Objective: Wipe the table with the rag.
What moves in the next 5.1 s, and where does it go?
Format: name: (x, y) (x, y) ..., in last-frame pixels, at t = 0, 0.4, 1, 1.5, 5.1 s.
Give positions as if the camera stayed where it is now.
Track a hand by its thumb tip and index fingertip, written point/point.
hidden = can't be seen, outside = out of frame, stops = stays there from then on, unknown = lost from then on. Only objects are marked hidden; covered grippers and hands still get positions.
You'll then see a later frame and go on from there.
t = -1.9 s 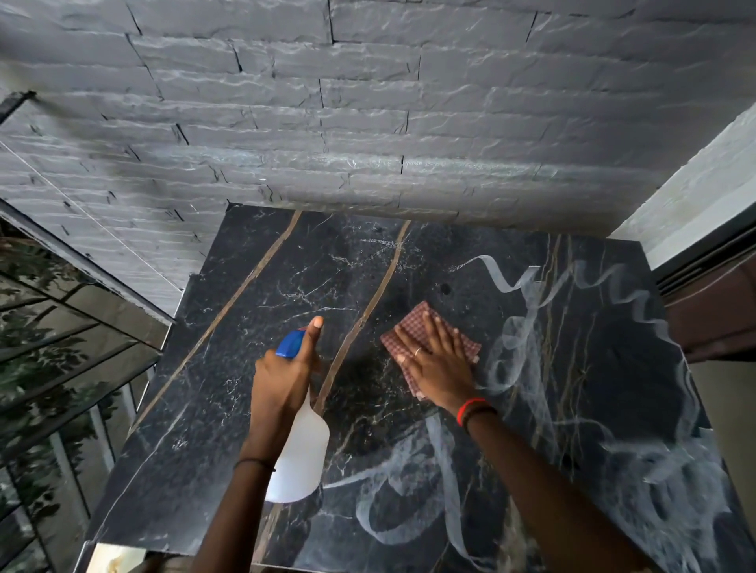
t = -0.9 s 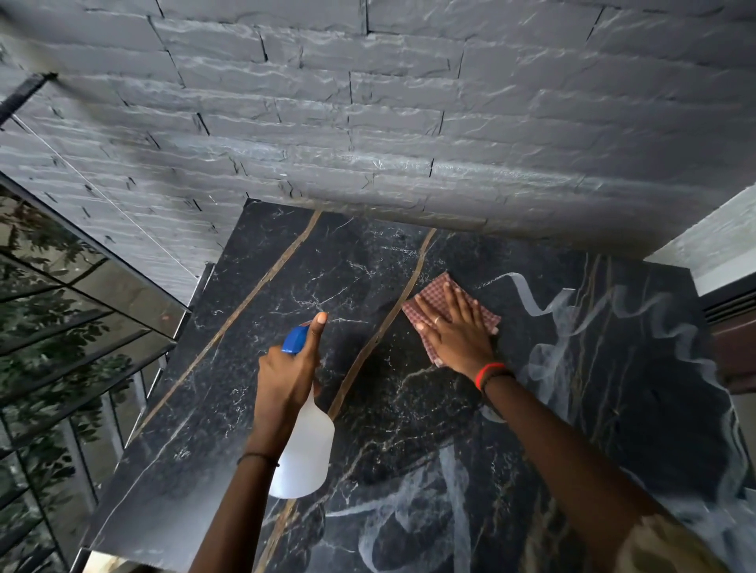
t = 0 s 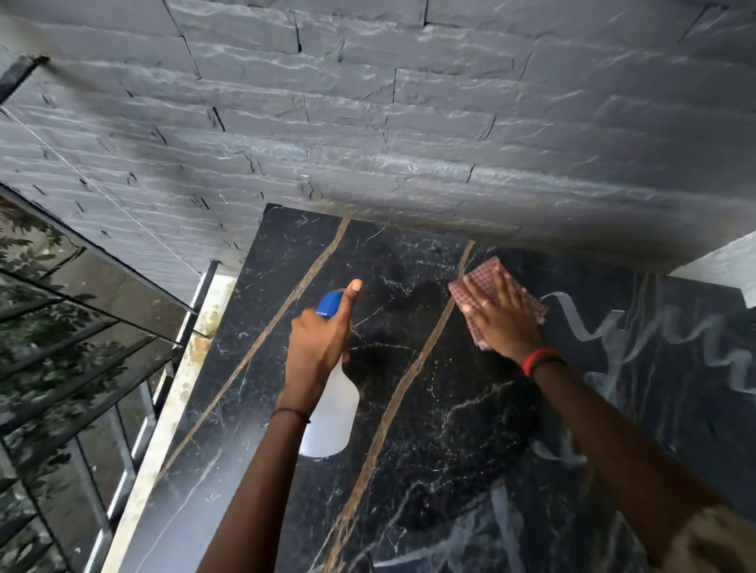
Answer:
white spray bottle with blue nozzle: (331, 390) (318, 364) (306, 355) (318, 362) outside
red checkered rag: (496, 302) (412, 300) (434, 243) (444, 338) (413, 550)
left hand: (351, 286)/(347, 322) (338, 262)/(334, 297) (321, 258)/(319, 295) (337, 260)/(333, 296) outside
right hand: (466, 299)/(466, 273) (393, 313)/(390, 285) (403, 244)/(407, 218) (424, 350)/(417, 322) (375, 569)/(365, 524)

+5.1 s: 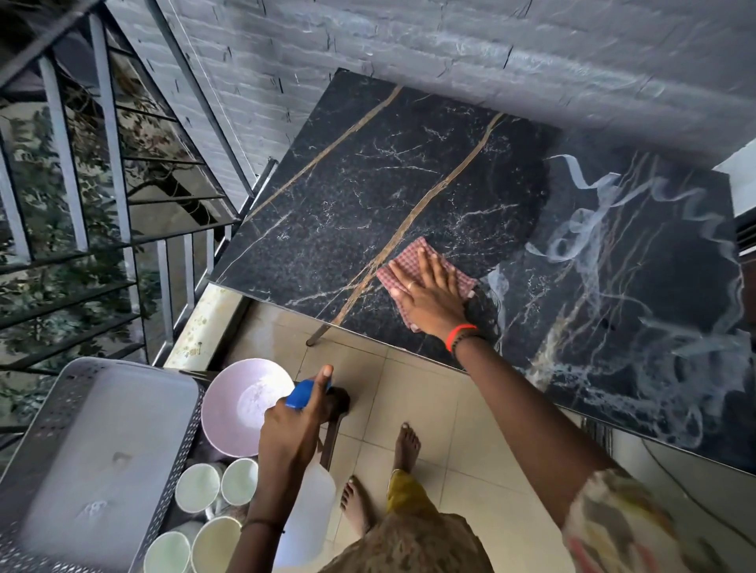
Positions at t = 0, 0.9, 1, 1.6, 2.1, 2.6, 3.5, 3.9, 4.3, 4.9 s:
white spray bottle with blue nozzle: (305, 490) (344, 466) (349, 462) (465, 416) (499, 401) (486, 401) (471, 330) (468, 309) (476, 310) (522, 275)
red checkered rag: (424, 280) (424, 335) (443, 360) (586, 387) (594, 387) (596, 362) (556, 337) (505, 280) (545, 326) (560, 326)
right hand: (395, 288)/(392, 259) (405, 345)/(398, 319) (418, 368)/(407, 343) (568, 432)/(556, 374) (576, 387)/(569, 354) (577, 360)/(574, 327) (534, 338)/(526, 312) (479, 286)/(472, 262) (524, 333)/(518, 306) (534, 329)/(532, 303)

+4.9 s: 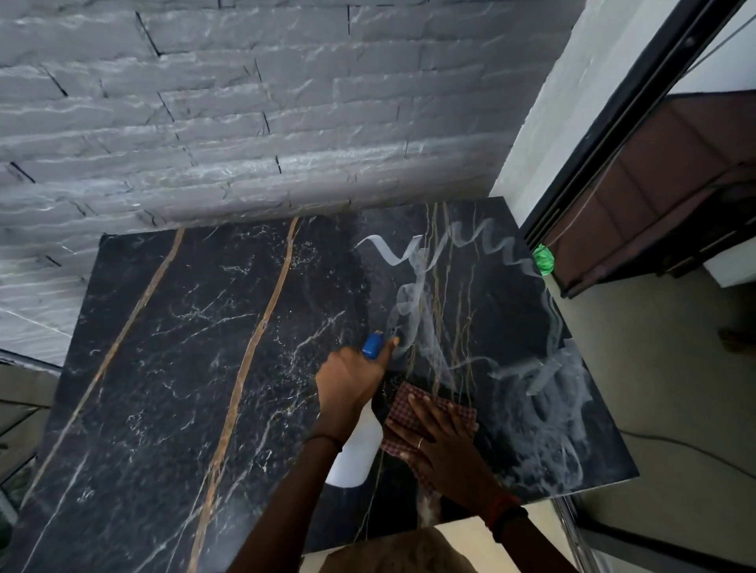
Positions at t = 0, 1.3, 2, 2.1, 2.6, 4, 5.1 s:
white spray bottle with blue nozzle: (358, 428) (333, 425) (332, 421) (335, 418) (352, 392) (370, 325) (297, 322)
red checkered rag: (428, 429) (408, 330) (441, 341) (421, 320) (425, 349) (446, 341) (428, 275)
left hand: (396, 337)/(365, 368) (357, 325)/(341, 353) (341, 314)/(333, 355) (340, 313)/(336, 355) (380, 311)/(356, 330) (381, 238)/(361, 277) (294, 239)/(295, 266)
right hand: (406, 447)/(395, 416) (388, 344)/(382, 318) (417, 347)/(409, 322) (401, 329)/(394, 304) (412, 362)/(401, 339) (428, 349)/(419, 328) (413, 285)/(404, 267)

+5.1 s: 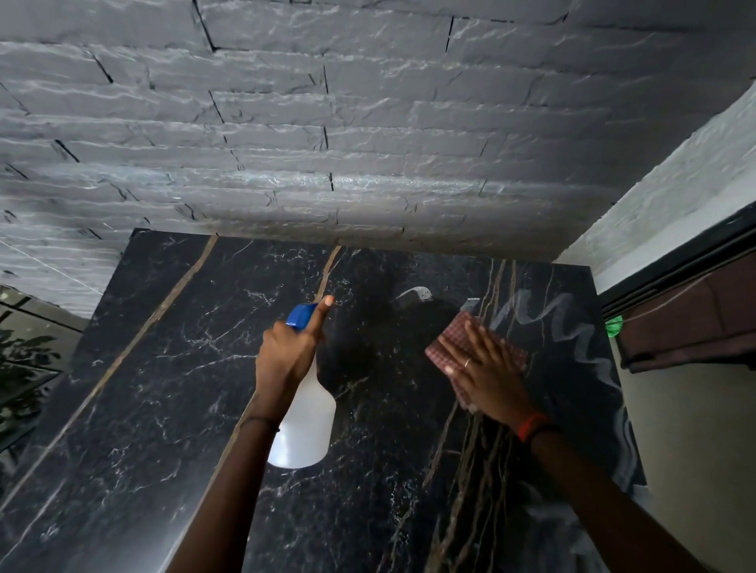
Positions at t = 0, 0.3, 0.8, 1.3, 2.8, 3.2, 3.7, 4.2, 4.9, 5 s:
white spray bottle with blue nozzle: (305, 402) (297, 398) (356, 360) (381, 340) (305, 337) (323, 353) (385, 371) (478, 349) (487, 404) (486, 416)
red checkered rag: (475, 357) (422, 305) (473, 379) (483, 380) (444, 293) (394, 303) (497, 386) (501, 410) (513, 416) (514, 417)
left hand: (322, 303)/(320, 324) (322, 295)/(317, 316) (388, 275)/(364, 309) (424, 262)/(396, 292) (314, 244)/(316, 272) (347, 261)/(339, 294) (433, 284)/(411, 303) (550, 277)/(504, 304) (566, 337)/(520, 346) (568, 346)/(518, 351)
right hand: (453, 367)/(447, 336) (396, 319)/(393, 291) (451, 387)/(446, 357) (461, 386)/(459, 355) (424, 298)/(422, 274) (371, 315)/(369, 288) (470, 394)/(473, 357) (467, 416)/(472, 384) (451, 459)/(493, 388) (450, 468)/(491, 391)

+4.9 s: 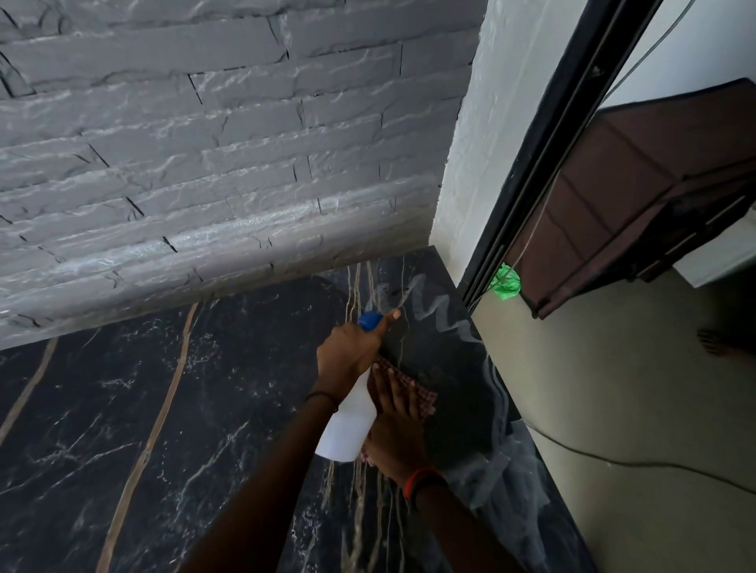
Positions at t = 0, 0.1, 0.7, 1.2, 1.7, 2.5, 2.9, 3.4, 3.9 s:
white spray bottle with blue nozzle: (352, 404) (352, 415) (315, 419) (288, 398) (293, 382) (290, 372) (351, 341) (395, 315) (397, 310)
red checkered rag: (397, 404) (397, 405) (411, 384) (399, 300) (429, 322) (358, 347) (457, 344) (459, 342) (460, 338)
left hand: (393, 317)/(375, 338) (392, 325)/(374, 343) (336, 315)/(334, 345) (296, 301)/(302, 325) (293, 289)/(301, 310) (296, 274)/(299, 304) (373, 253)/(366, 287) (416, 241)/(409, 269) (418, 237)/(409, 265)
right hand: (350, 469)/(373, 385) (350, 479)/(371, 389) (387, 401)/(384, 366) (371, 308)/(372, 282) (410, 336)/(405, 310) (341, 367)/(329, 340) (435, 357)/(434, 324) (432, 351)/(434, 319) (432, 348)/(434, 316)

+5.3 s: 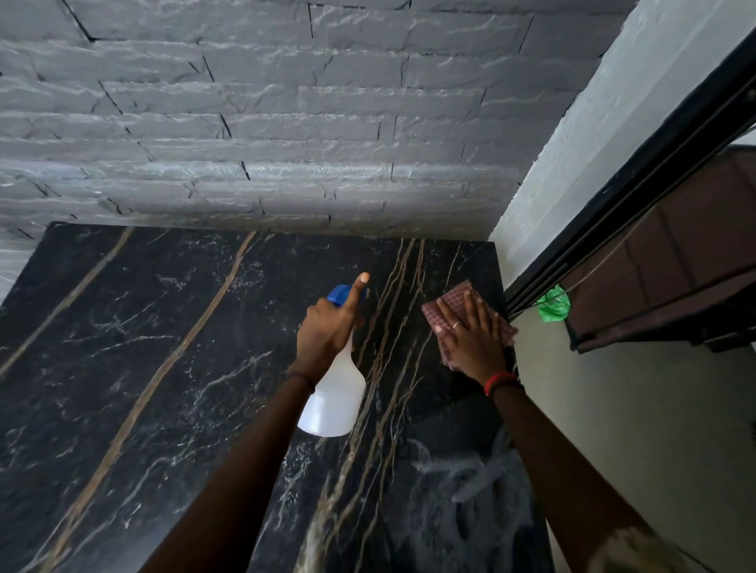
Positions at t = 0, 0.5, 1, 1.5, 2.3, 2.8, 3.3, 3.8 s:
white spray bottle with blue nozzle: (335, 378) (318, 438) outside outside outside outside outside outside
red checkered rag: (468, 323) (429, 358) (484, 380) (483, 379) (441, 400) (415, 536) (375, 514) (418, 571)
left hand: (357, 282)/(358, 307) (345, 334)/(346, 354) (380, 457)/(371, 474) (392, 544)/(365, 560) outside outside outside outside
right hand: (441, 340)/(444, 302) (412, 373)/(406, 340) (452, 385)/(459, 354) (453, 386)/(457, 353) (405, 412)/(409, 376) (390, 563)/(381, 512) (348, 551)/(341, 501) outside/(385, 544)

